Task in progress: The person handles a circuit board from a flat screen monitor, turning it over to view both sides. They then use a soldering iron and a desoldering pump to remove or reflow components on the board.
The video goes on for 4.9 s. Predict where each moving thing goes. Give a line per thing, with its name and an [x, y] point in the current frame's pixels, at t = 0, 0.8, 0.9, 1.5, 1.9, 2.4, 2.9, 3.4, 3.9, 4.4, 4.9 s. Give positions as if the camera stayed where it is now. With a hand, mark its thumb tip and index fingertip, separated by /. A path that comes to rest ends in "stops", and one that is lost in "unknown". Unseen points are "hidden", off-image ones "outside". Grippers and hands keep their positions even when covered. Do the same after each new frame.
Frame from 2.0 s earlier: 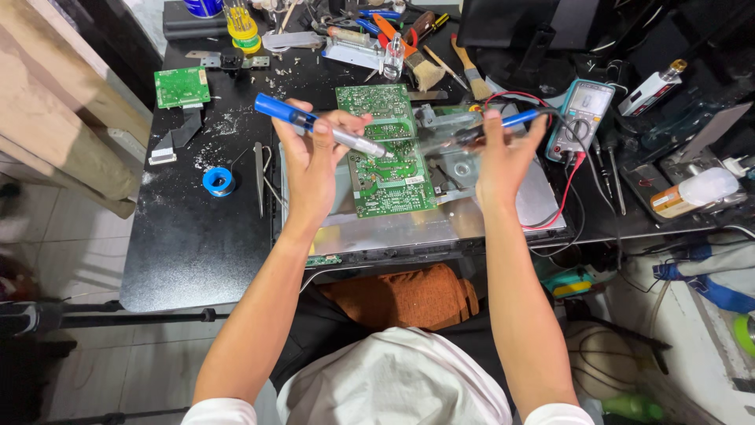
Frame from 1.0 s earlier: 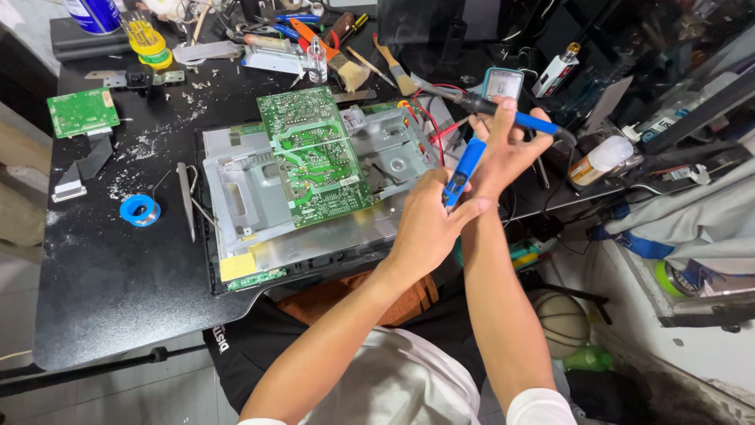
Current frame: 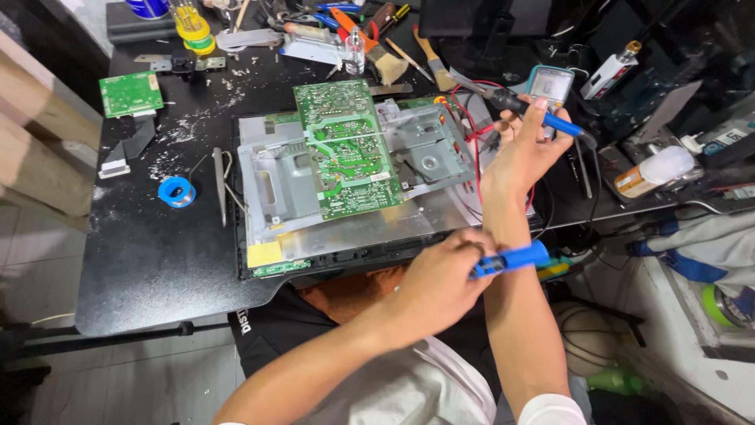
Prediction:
blue and silver desoldering pump: [495, 264] [269, 98] [282, 101] [288, 106] [297, 111] [299, 114] [305, 116] [300, 115] [305, 118] [311, 118] [314, 116]
blue-handled soldering iron: [521, 107] [445, 137] [443, 138] [442, 137] [443, 137] [440, 139] [439, 138] [440, 138] [438, 139] [439, 139] [444, 136]
left hand: [499, 272]/[500, 257] [248, 81]/[254, 67] [264, 88]/[269, 76] [280, 96]/[283, 85] [292, 105]/[294, 92] [297, 107]/[297, 94] [309, 113]/[306, 97] [300, 110]/[298, 95] [309, 115]/[304, 98] [320, 120]/[314, 101] [331, 117]/[324, 93]
right hand: [542, 103]/[558, 107] [456, 127]/[474, 113] stops

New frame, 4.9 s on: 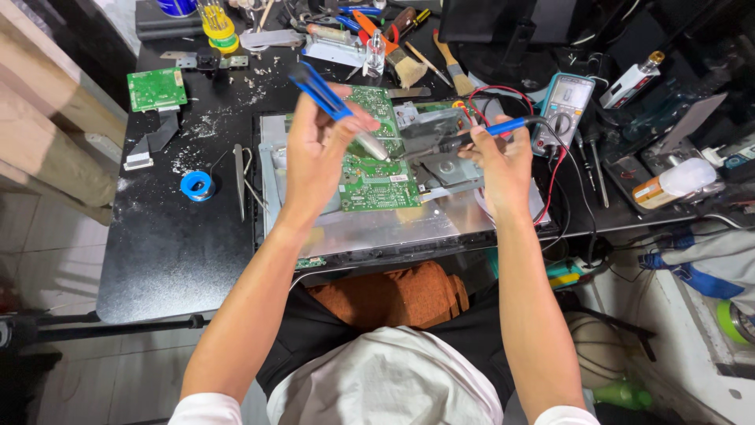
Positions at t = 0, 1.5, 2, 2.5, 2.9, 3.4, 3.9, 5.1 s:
blue and silver desoldering pump: [343, 116] [213, 120] [311, 151] [277, 100] [222, 75] [288, 105] [303, 114] [334, 135]
blue-handled soldering iron: [465, 139] [456, 116] [461, 133] [461, 137] [456, 138] stops
left hand: [361, 117]/[353, 93] [206, 111]/[226, 145] [340, 183]/[304, 163] [315, 113]/[286, 103] [215, 71]/[219, 44] [275, 98]/[281, 85] [299, 108]/[301, 94] [350, 143]/[339, 119]
right hand: [477, 129]/[492, 118] [471, 105]/[493, 87] [478, 121]/[503, 101] [473, 124]/[508, 101] [470, 125]/[504, 102] stops

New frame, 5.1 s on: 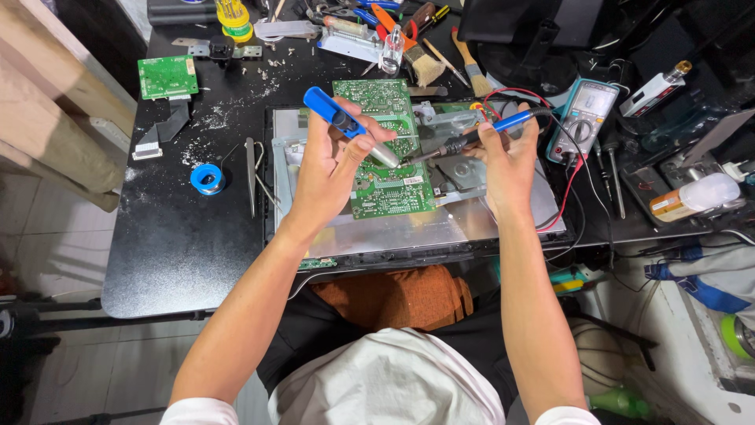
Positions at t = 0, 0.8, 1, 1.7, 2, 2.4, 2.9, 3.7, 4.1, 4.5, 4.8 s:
blue and silver desoldering pump: [353, 129] [253, 90] [221, 97] [183, 106] [291, 95] [331, 116] [327, 123] [342, 132] [343, 133] [354, 138] [379, 140]
blue-handled soldering iron: [470, 138] [485, 129] [488, 124] [489, 121] [486, 138] [477, 143] [473, 143] stops
left hand: [369, 137]/[359, 112] [178, 57]/[254, 73] [138, 62]/[220, 87] [170, 91]/[201, 108] [286, 97]/[287, 69] [329, 113]/[328, 95] [320, 118]/[319, 102] [342, 132]/[339, 112] [343, 133]/[338, 114] [362, 143]/[352, 119] [393, 151]/[384, 129]
right hand: [485, 126]/[520, 103] [503, 121]/[539, 105] [501, 119]/[540, 100] [505, 115]/[550, 96] [502, 131]/[549, 108] [493, 134]/[529, 114] stops

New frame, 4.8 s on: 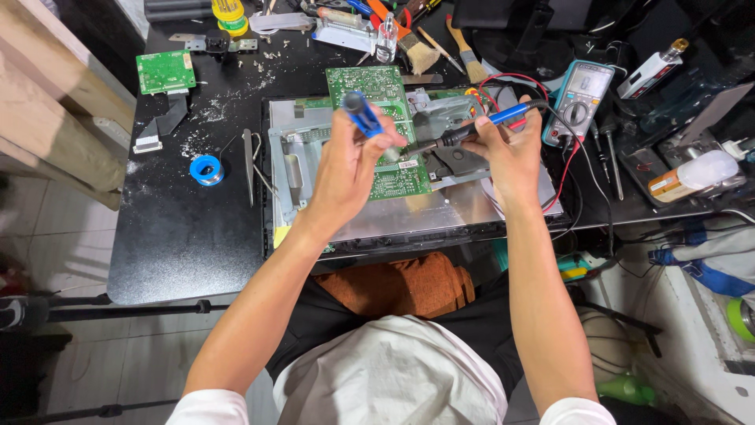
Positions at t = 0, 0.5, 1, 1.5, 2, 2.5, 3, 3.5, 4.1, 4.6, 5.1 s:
blue and silver desoldering pump: [370, 124] [253, 77] [161, 103] [167, 99] [162, 97] [258, 68] [378, 72] [380, 75] [368, 71] [356, 79] [351, 74]
blue-handled soldering iron: [466, 131] [482, 121] [476, 96] [481, 103] [480, 104] [507, 93] [506, 88] [512, 90] [523, 90] [583, 48] [592, 56]
left hand: [384, 135]/[375, 114] [214, 56]/[261, 48] [140, 78]/[167, 99] [157, 83]/[182, 98] [140, 80]/[166, 90] [211, 45]/[234, 46] [347, 46]/[365, 51] [354, 47]/[371, 55] [338, 44]/[355, 51] [321, 50]/[338, 57] [322, 43]/[337, 50]
right hand: [483, 120]/[526, 97] [498, 114]/[534, 99] [487, 92]/[539, 74] [498, 97]/[549, 80] [498, 99]/[545, 85] [526, 96]/[525, 98] [461, 118]/[503, 109] [460, 116]/[499, 114] [472, 117]/[515, 111] [544, 59]/[569, 51] [558, 56]/[583, 51]

